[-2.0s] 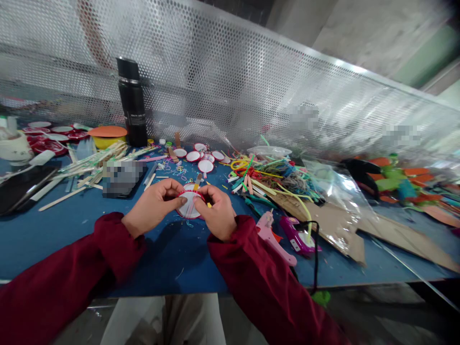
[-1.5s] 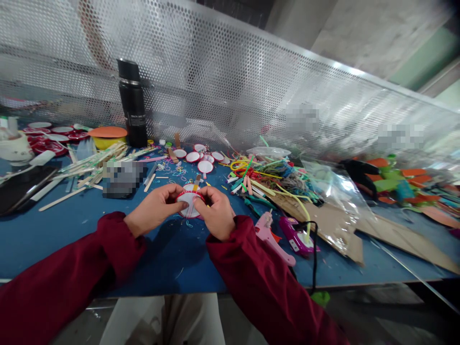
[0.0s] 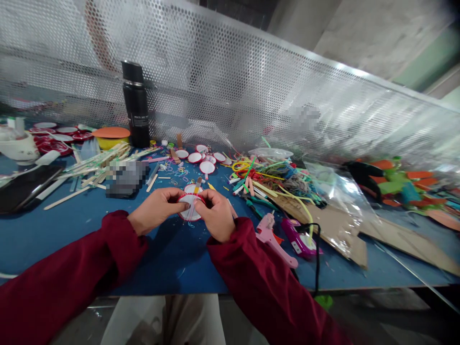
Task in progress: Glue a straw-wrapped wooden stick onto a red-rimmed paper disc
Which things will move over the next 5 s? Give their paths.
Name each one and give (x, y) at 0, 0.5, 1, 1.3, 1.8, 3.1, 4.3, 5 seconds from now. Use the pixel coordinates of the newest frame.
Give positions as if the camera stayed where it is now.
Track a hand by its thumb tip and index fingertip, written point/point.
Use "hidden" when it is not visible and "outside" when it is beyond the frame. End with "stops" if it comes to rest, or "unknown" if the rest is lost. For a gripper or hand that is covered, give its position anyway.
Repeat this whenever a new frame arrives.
left hand: (192, 206)/(190, 204) (189, 206)/(187, 207) (190, 207)/(184, 196) (190, 206)/(183, 197) (191, 206)/(184, 197) (189, 205)/(189, 198) (190, 203)/(182, 194) (190, 204)/(185, 197)

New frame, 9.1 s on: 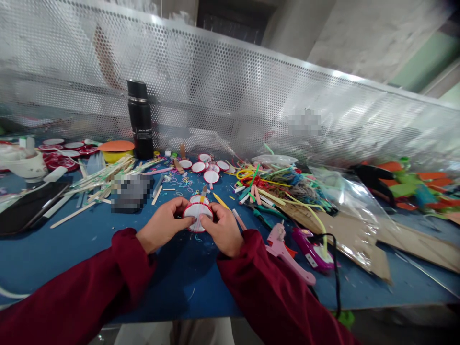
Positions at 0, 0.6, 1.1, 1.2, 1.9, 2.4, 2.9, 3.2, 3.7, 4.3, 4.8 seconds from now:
left hand: (198, 219)/(193, 211) (196, 218)/(191, 211) (197, 218)/(192, 212) (197, 218)/(192, 211) (193, 220)/(191, 209) (196, 215)/(194, 217) (194, 220)/(195, 221) (195, 219)/(196, 219) (195, 220)/(197, 210) (195, 222)/(194, 216) (195, 219)/(193, 211)

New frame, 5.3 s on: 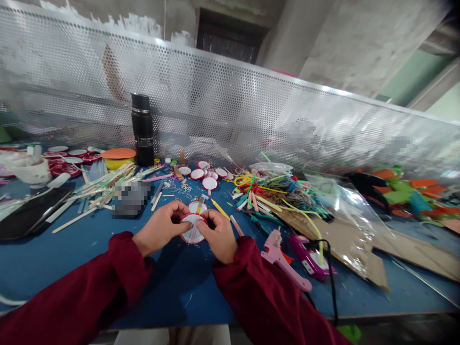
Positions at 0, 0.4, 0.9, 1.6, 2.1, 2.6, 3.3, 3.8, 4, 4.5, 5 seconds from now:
left hand: (192, 224)/(189, 216) (194, 225)/(192, 217) (192, 225)/(190, 216) (194, 224)/(187, 217) (193, 222)/(192, 225) (194, 224)/(189, 230) (195, 223)/(190, 228) (193, 226)/(194, 220) stops

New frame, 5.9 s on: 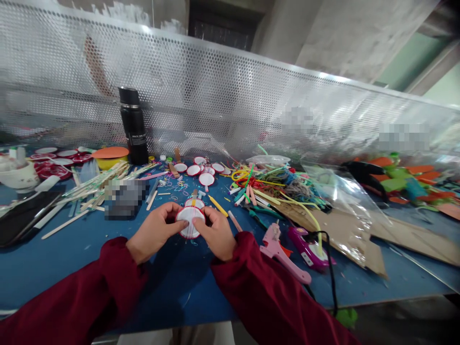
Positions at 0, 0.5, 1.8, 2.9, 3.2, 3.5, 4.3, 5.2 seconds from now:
red-rimmed paper disc with stick handle: (190, 222) (190, 224) (192, 228) (193, 260) (193, 244) (190, 227) (193, 230) (185, 257)
short thin wooden stick: (164, 194) (164, 194) (164, 194) (164, 194) (168, 184) (200, 193) (202, 196) (208, 195)
left hand: (191, 222)/(186, 215) (191, 219)/(188, 219) (192, 230)/(192, 221) (197, 262)/(195, 249) (197, 243)/(195, 235) (194, 227)/(192, 220) (196, 229)/(190, 225) (185, 258)/(193, 240)
right hand: (194, 218)/(196, 223) (194, 218)/(196, 223) (195, 216)/(196, 221) (169, 195)/(168, 194) (175, 185)/(174, 185) (205, 192)/(204, 192) (205, 199)/(206, 197) (212, 196)/(214, 194)

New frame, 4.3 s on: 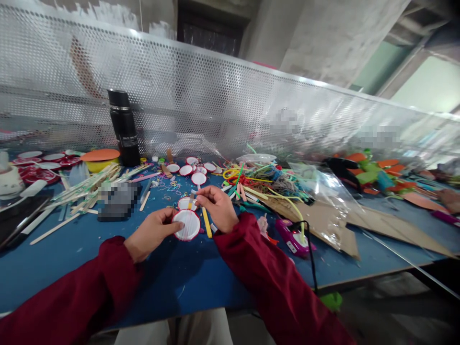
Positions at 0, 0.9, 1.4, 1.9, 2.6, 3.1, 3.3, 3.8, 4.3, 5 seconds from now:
red-rimmed paper disc with stick handle: (186, 225) (179, 251) (172, 255) (183, 244) (183, 247) stops
short thin wooden stick: (194, 194) (201, 193) (199, 216) (205, 209) (206, 212) (217, 229) (218, 226) (196, 200) (197, 200) (188, 196)
green-handled pliers: (244, 205) (244, 205) (244, 205) (244, 205) (244, 205) (244, 205) (244, 205) (244, 205) (244, 205) (256, 189)
left hand: (188, 224)/(184, 222) (179, 253)/(186, 236) (172, 255)/(174, 241) (183, 238)/(182, 230) (179, 215)/(180, 209) (208, 221)/(208, 221) (207, 221)/(208, 220) (191, 200)/(190, 204) (192, 201)/(191, 205) (186, 196)/(186, 201)
right hand: (197, 196)/(198, 195) (204, 193)/(206, 191) (201, 212)/(203, 212) (208, 207)/(209, 207) (208, 210)/(210, 208) (217, 221)/(220, 220) (223, 217)/(226, 213) (285, 242)/(282, 240) (270, 229)/(266, 226) (247, 198)/(251, 201)

